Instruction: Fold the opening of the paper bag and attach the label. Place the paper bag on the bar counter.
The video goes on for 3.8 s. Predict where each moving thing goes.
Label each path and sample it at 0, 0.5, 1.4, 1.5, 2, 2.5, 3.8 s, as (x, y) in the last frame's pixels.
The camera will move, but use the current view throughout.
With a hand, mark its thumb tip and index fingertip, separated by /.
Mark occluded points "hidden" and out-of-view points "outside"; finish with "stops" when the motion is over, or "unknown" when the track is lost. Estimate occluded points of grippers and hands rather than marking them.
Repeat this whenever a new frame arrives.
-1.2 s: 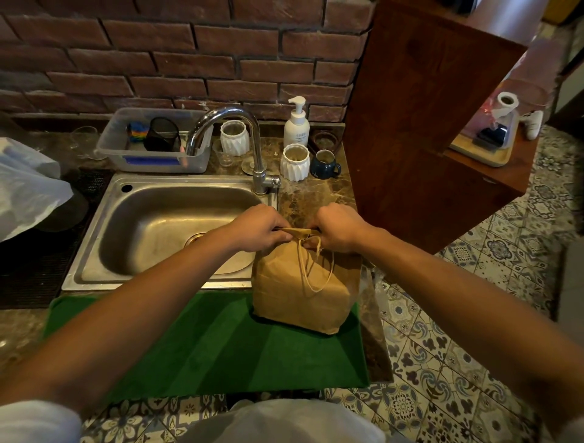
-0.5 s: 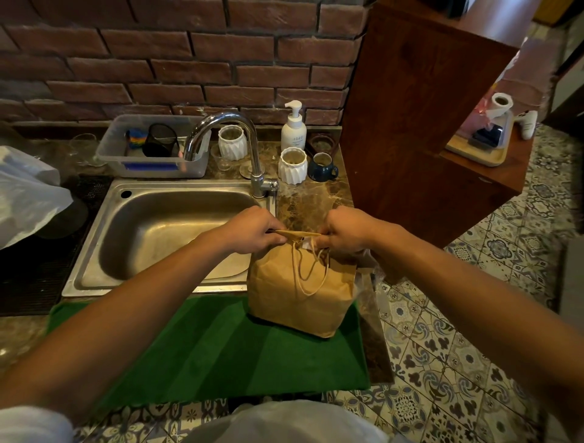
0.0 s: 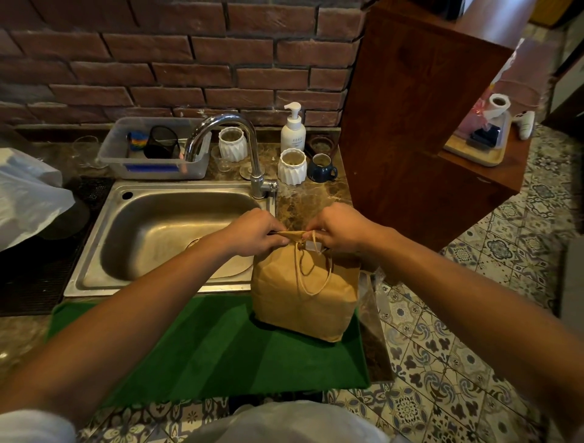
brown paper bag with handles and white label: (304, 288) (304, 283) (339, 278) (363, 279) outside hidden hidden
left hand: (288, 240)/(287, 245) (286, 241)/(287, 245) (300, 227)/(301, 231) (324, 221)/(325, 224) outside unknown
right hand: (305, 232)/(306, 236) (315, 240)/(316, 243) (393, 244)/(391, 245) (427, 247)/(425, 250) outside unknown

